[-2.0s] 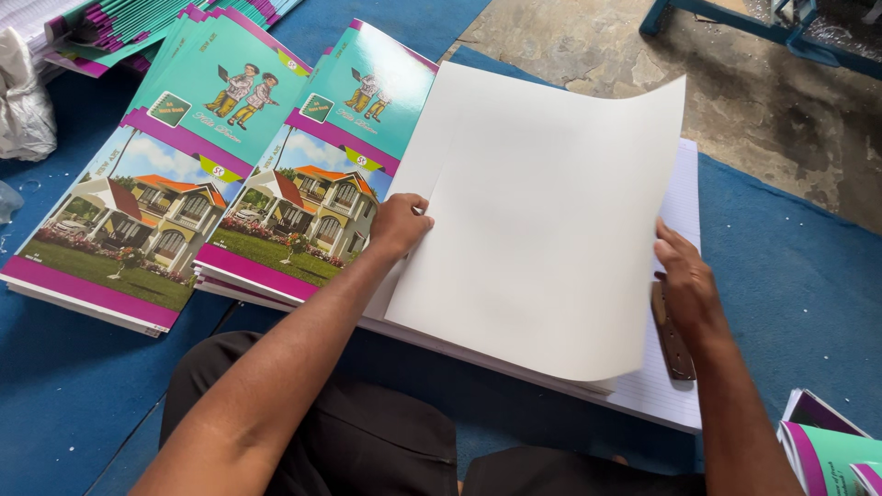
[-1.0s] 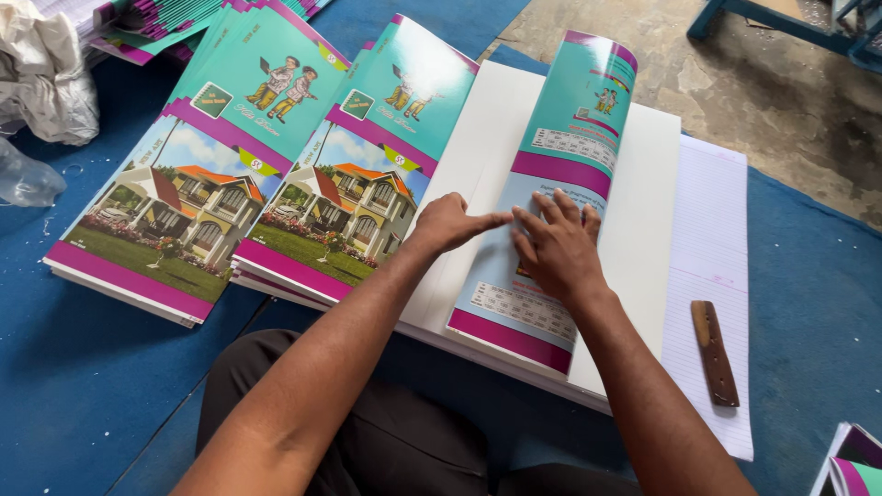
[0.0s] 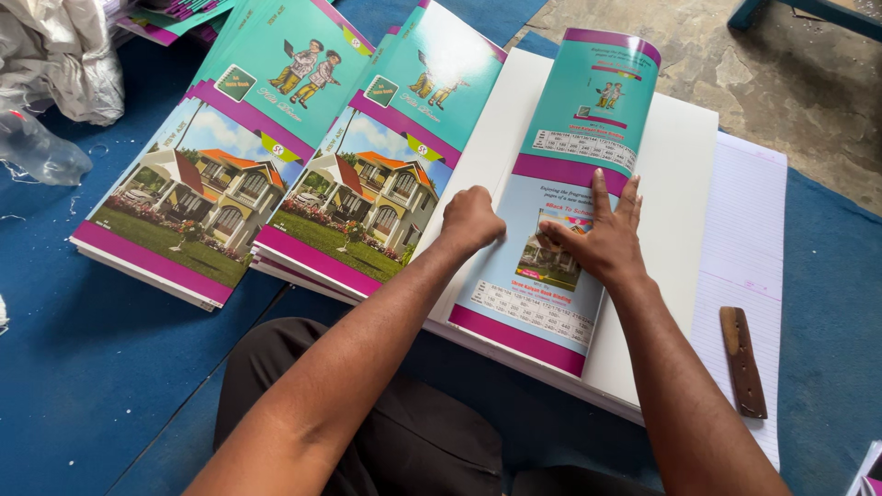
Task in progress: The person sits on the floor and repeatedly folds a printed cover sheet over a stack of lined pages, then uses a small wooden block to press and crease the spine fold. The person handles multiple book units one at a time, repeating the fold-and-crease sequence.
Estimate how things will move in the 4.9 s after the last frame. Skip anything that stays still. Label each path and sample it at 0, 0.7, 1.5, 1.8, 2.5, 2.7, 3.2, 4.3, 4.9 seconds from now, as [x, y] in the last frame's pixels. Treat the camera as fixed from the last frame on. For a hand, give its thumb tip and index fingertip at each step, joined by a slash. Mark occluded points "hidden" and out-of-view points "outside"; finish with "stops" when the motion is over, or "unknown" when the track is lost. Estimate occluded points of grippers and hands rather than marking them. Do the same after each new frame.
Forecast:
small brown wooden block: [743, 362] [743, 362] [743, 362] [743, 362] [743, 362] [743, 362] [749, 367] [633, 218] [641, 123]
left hand: [497, 229]/[485, 213] [480, 213]/[484, 214] [545, 273]/[535, 220] [545, 280]/[542, 206] [545, 281]/[554, 206] [545, 279]/[553, 205] [545, 280]/[550, 207] [542, 278]/[549, 201] [542, 277]/[550, 199]
right hand: [541, 230]/[597, 175] [534, 234]/[589, 181] [545, 226]/[579, 190] [546, 227]/[577, 193] [609, 238]/[616, 213] [662, 266]/[669, 257] [721, 372]/[746, 344] [617, 246]/[605, 215] [634, 166]/[629, 136]

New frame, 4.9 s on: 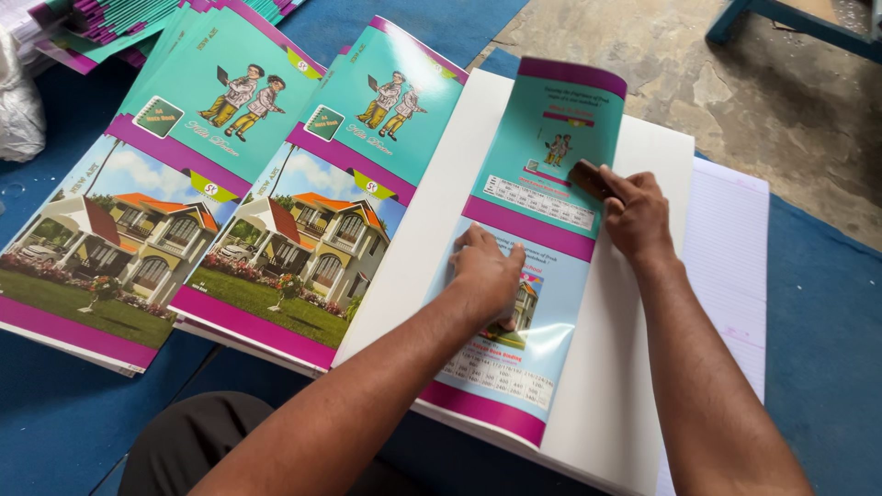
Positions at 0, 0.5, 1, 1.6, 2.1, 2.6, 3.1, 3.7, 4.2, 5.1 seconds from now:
printed cover sheet: [528, 241] [529, 240] [527, 239] [530, 243] [531, 248] [529, 258] [532, 260] [522, 259] [505, 255] [373, 196]
small brown wooden block: [599, 186] [618, 120] [624, 111] [619, 192] [613, 351] outside outside outside outside outside
left hand: [508, 333]/[517, 242] [508, 336]/[515, 242] [508, 335]/[514, 245] [512, 335]/[521, 241] [514, 331]/[484, 225] [513, 329]/[480, 231] [514, 317]/[494, 242] [572, 346]/[541, 272] [552, 312]/[540, 266] [309, 170]/[306, 149]
right hand: [610, 201]/[604, 168] [628, 152]/[636, 121] [630, 146]/[636, 115] [608, 208]/[606, 178] [592, 291]/[581, 257] [575, 386]/[552, 353] [578, 447]/[544, 419] [677, 399]/[675, 360] [716, 401]/[735, 382] [641, 385]/[656, 379]

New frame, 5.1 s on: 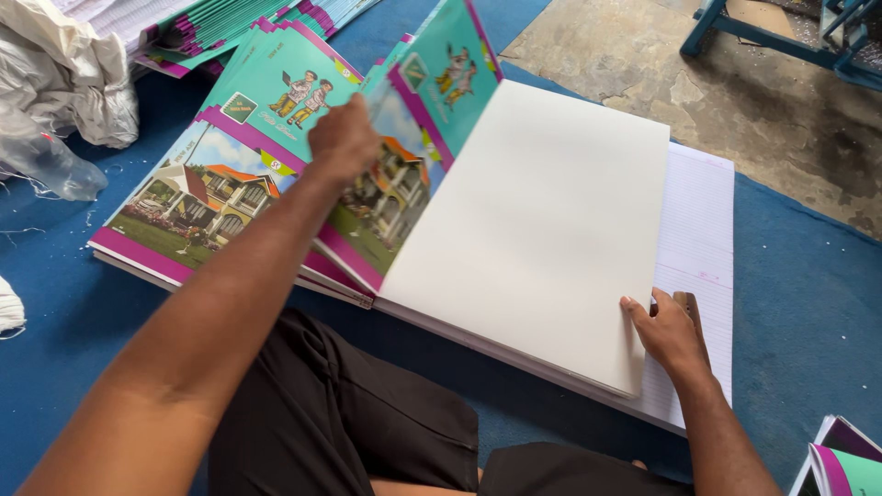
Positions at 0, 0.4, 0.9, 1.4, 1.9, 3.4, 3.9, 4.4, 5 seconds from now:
printed cover sheet: [413, 145] [379, 154] stops
printed cover sheet: [535, 227] [535, 227] [535, 227] [539, 217] [551, 216] [564, 208] [550, 189] [545, 202] [541, 210]
left hand: [363, 128]/[359, 114] [317, 146]/[316, 133] [336, 162]/[332, 132] [422, 185]/[408, 181] [432, 204]/[427, 204] [506, 212]/[474, 221] [500, 215]/[487, 218] [486, 222]/[468, 211] [466, 214]/[468, 212]
right hand: [624, 301]/[638, 303] [618, 294]/[654, 293] [617, 287]/[656, 284] [648, 274]/[652, 265] [662, 283]/[659, 273] [528, 240]/[534, 214] [548, 203]/[559, 177] [543, 212]/[574, 176] [532, 215]/[563, 184]

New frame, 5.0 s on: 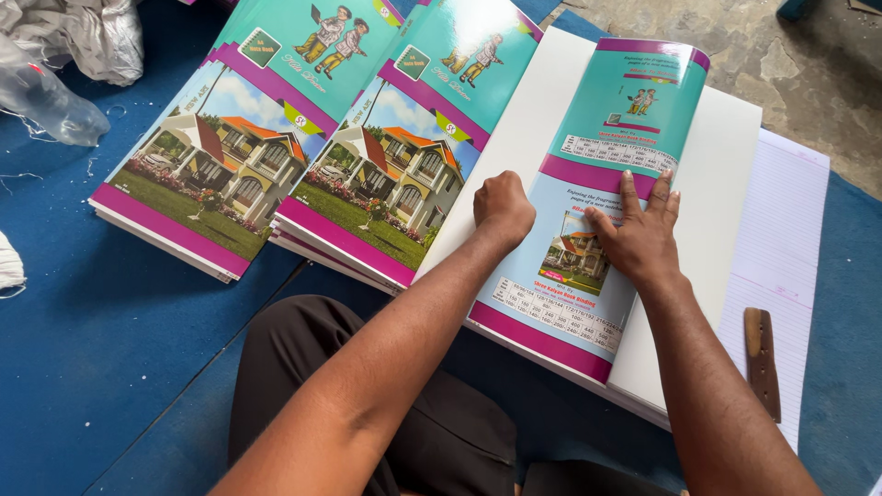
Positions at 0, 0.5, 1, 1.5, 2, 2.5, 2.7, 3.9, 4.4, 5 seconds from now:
small brown wooden block: [762, 364] [762, 364] [762, 364] [762, 364] [762, 364] [760, 364] [767, 323] [669, 189] [683, 135] [703, 93]
left hand: [512, 205]/[514, 202] [553, 227]/[554, 215] [572, 277]/[579, 213] [574, 281]/[583, 212] [576, 285]/[584, 214] [572, 284]/[582, 212] [570, 284]/[582, 212] [572, 281]/[585, 211] [572, 279]/[585, 205] [571, 279]/[584, 202]
right hand: [588, 212]/[625, 177] [584, 216]/[619, 182] [587, 222]/[613, 188] [586, 228]/[614, 191] [709, 284]/[716, 266] [736, 361]/[753, 353] [742, 326]/[751, 315] [665, 215]/[659, 181] [681, 162]/[683, 129] [696, 119]/[704, 96]

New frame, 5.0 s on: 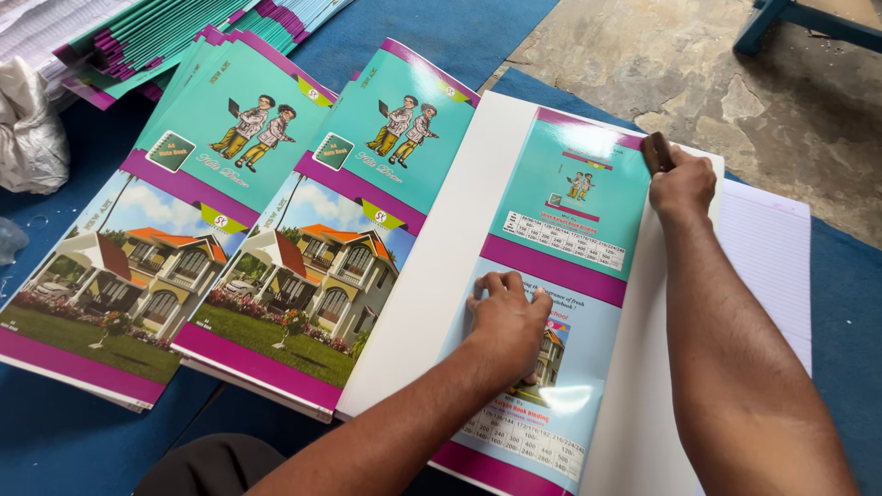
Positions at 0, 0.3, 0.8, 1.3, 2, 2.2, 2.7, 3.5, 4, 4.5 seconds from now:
printed cover sheet: [551, 280] [551, 281] [551, 285] [551, 284] [547, 295] [547, 295] [546, 294] [540, 298] [515, 285] [503, 241]
small brown wooden block: [660, 156] [664, 150] [643, 192] [627, 258] [601, 412] [597, 458] outside [744, 451] [741, 449] [761, 470]
left hand: [529, 385]/[539, 290] [527, 384]/[537, 289] [534, 385]/[542, 297] [533, 389]/[543, 294] [533, 376]/[537, 282] [533, 375]/[536, 282] [526, 363]/[528, 295] [593, 408]/[568, 312] [559, 359]/[551, 328] [495, 269]/[499, 240]
right hand: [663, 172]/[669, 147] [667, 162]/[669, 145] [650, 211]/[651, 174] [636, 267]/[630, 231] [612, 417]/[589, 379] [613, 462]/[579, 423] outside/[570, 490] [745, 456]/[769, 415] [695, 417]/[724, 389] [669, 422]/[687, 407]

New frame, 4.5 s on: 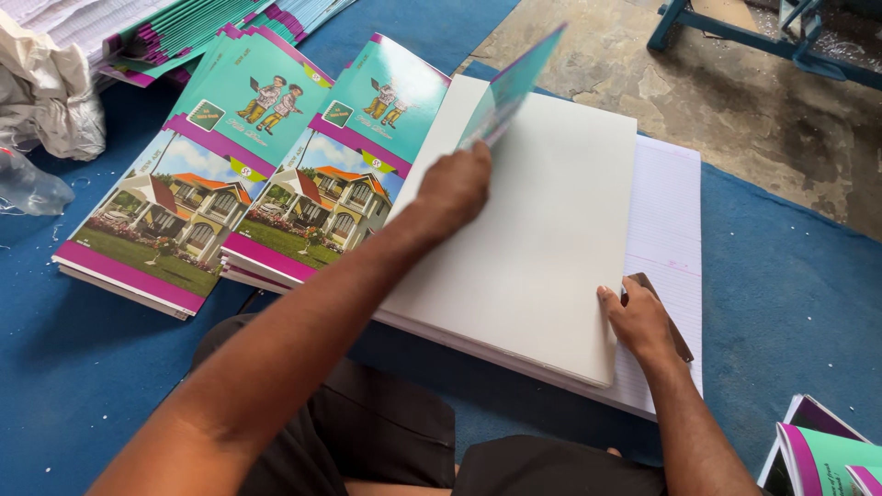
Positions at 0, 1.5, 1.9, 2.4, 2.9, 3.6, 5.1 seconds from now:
printed cover sheet: [475, 152] [357, 157] [355, 163] [354, 159] [352, 158] [327, 145] [321, 153]
stack of folded printed covers: [262, 280] [262, 280] [350, 165] [348, 162] [346, 160] [320, 149] [313, 156]
left hand: [471, 170]/[473, 154] [312, 175]/[287, 145] [308, 183]/[296, 200] [315, 182]/[286, 190] [316, 174]/[300, 193] [283, 162]/[268, 159] [284, 173]/[271, 178]

